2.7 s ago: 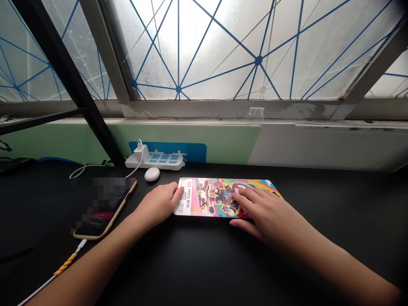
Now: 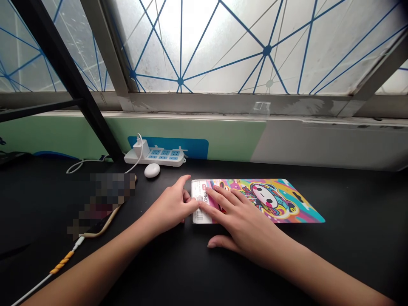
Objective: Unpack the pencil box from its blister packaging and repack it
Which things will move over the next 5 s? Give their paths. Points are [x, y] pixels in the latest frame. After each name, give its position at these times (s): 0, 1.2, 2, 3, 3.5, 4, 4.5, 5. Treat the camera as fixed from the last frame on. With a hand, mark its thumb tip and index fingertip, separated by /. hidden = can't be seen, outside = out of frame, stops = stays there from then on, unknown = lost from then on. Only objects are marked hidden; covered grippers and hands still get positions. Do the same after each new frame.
colorful printed backing card: [254, 201] [266, 202] [249, 193] [257, 196] [231, 185] [239, 187] [248, 187] [264, 188]
clear plastic blister tray: hidden [186, 193] [176, 189] [178, 193] [167, 186] [174, 185] [172, 183] [192, 184]
green cartoon pencil box: hidden [195, 192] [183, 188] [188, 190] [171, 185] [176, 184] [177, 183] [192, 184]
left hand: [197, 201]/[192, 177] [186, 193]/[185, 172] [177, 184]/[176, 169] [185, 183]/[186, 166] [164, 181]/[173, 175] [160, 178]/[168, 174] [201, 187]/[196, 171] [201, 187]/[198, 173]
right hand: [207, 242]/[198, 202] [239, 218]/[221, 197] [242, 207]/[227, 192] [234, 212]/[215, 200] [250, 201]/[228, 187] [285, 203]/[267, 187] [261, 196]/[244, 183] [260, 196]/[242, 182]

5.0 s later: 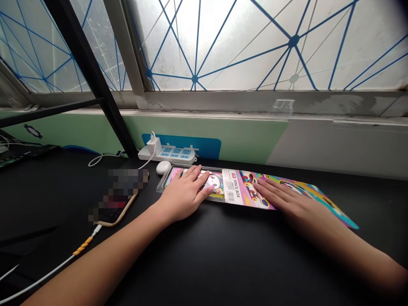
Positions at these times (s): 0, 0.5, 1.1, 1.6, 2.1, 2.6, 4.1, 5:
colorful printed backing card: [282, 195] [299, 197] [299, 267] [236, 231] [233, 227] stops
clear plastic blister tray: [203, 184] [206, 187] [216, 186] [229, 191] [227, 186] stops
green cartoon pencil box: [203, 184] [207, 185] [210, 183] [224, 187] [219, 184] [223, 185] [226, 176] [228, 229]
left hand: [212, 188]/[209, 173] [212, 188]/[209, 173] [201, 185]/[205, 175] [218, 191]/[222, 182] [217, 189]/[221, 181] [217, 190]/[219, 180] [210, 181]/[208, 166] [184, 247]/[188, 205]
right hand: [278, 202]/[257, 186] [275, 202]/[256, 187] [265, 285]/[226, 256] [186, 251]/[189, 211] [226, 188]/[228, 194] [241, 196]/[239, 178] [253, 183]/[247, 171] [266, 265]/[262, 233]

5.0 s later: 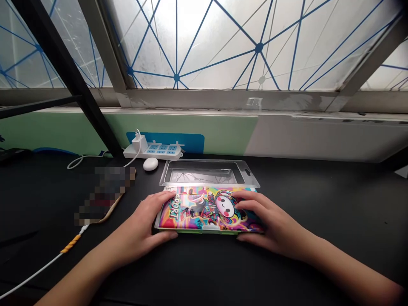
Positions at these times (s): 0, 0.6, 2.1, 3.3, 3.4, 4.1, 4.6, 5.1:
green cartoon pencil box: [209, 210] [216, 216] [216, 208] [212, 204] [212, 204] [215, 209] [216, 205] [215, 206]
left hand: [172, 230]/[174, 193] [172, 231]/[165, 179] [176, 214]/[173, 192] [182, 223]/[170, 180] [183, 222]/[175, 189] [176, 220]/[175, 187] [153, 198]/[170, 186] [175, 228]/[166, 180]
right hand: [240, 233]/[236, 208] [255, 185]/[260, 201] [245, 198]/[243, 194] [212, 182]/[211, 188] [213, 182]/[212, 187] [276, 256]/[247, 204] [266, 226]/[250, 186] [256, 224]/[246, 184]

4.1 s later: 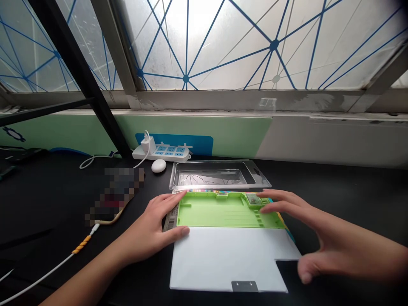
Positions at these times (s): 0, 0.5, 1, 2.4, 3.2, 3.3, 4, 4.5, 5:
colorful printed backing card: [171, 221] [171, 221] [171, 221] [171, 221] [234, 232] [235, 232] [241, 250] [266, 220] [287, 204]
clear plastic blister tray: [218, 175] [218, 175] [218, 175] [218, 175] [221, 174] [221, 175] [220, 175] [217, 177] [221, 193]
green cartoon pencil box: [227, 217] [229, 212] [227, 213] [216, 175] [216, 174] [216, 174] [215, 175] [213, 177] [215, 192]
left hand: [186, 226]/[185, 191] [163, 203]/[180, 189] [185, 234]/[176, 183] [197, 180]/[189, 165] [191, 182]/[197, 168] [191, 182]/[196, 169] [192, 183]/[197, 169] [186, 185]/[200, 175] [205, 198]/[209, 175]
right hand: [297, 273]/[262, 212] [283, 238]/[264, 192] [273, 236]/[260, 190] [251, 187]/[243, 174] [239, 247]/[226, 223] [235, 236]/[225, 217] [236, 212]/[244, 213] [264, 185]/[272, 187] [265, 182]/[264, 185]

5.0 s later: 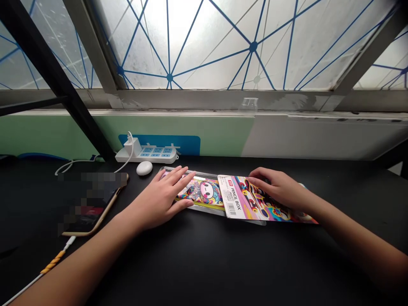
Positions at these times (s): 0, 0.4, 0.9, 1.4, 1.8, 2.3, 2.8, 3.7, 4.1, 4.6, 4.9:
colorful printed backing card: [268, 200] [283, 206] [287, 208] [286, 206] [280, 207] [289, 206] [299, 205] [297, 212] [300, 209] [299, 215] [295, 219]
clear plastic blister tray: [204, 194] [200, 201] [197, 203] [196, 203] [195, 203] [196, 202] [195, 202] [194, 203] [195, 203] [196, 203] [205, 208]
green cartoon pencil box: [201, 192] [199, 200] [197, 203] [196, 202] [196, 203] [197, 201] [196, 201] [195, 203] [196, 202] [197, 202] [205, 206]
left hand: [191, 199]/[194, 175] [189, 201]/[190, 187] [191, 208]/[186, 197] [192, 208]/[186, 197] [194, 211]/[187, 197] [196, 216]/[191, 195] [196, 230]/[191, 194] [194, 230]/[192, 193] unknown
right hand: [248, 179]/[249, 182] [252, 188]/[267, 195] [253, 187]/[272, 193] [254, 182]/[275, 189] [247, 182]/[265, 192] [253, 184]/[272, 190] [253, 183]/[267, 189] [252, 216]/[245, 188] [251, 218]/[245, 188] [243, 206]/[243, 189] [239, 211]/[237, 184]

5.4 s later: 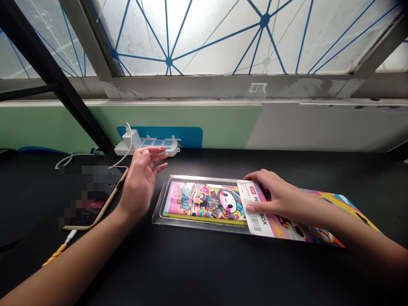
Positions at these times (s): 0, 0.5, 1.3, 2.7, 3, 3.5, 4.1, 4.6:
colorful printed backing card: [305, 214] [289, 212] [260, 207] [224, 204] [227, 204] [229, 207] [229, 205] [235, 183]
clear plastic blister tray: [214, 205] [208, 205] [187, 202] hidden hidden hidden hidden [238, 171]
green cartoon pencil box: [209, 202] [202, 204] [188, 202] hidden hidden hidden hidden [238, 173]
left hand: [148, 150]/[160, 151] [136, 152]/[152, 148] [139, 154]/[152, 153] [143, 154]/[154, 152] [171, 180]/[171, 160] [177, 172]/[174, 166] [175, 168]/[171, 160] [174, 160]/[171, 161]
right hand: [245, 206]/[243, 183] [228, 204]/[227, 171] [230, 209]/[222, 168] [281, 156]/[256, 162] [267, 169]/[260, 173] [256, 193]/[254, 194] [260, 197]/[264, 186] [277, 186]/[299, 183]

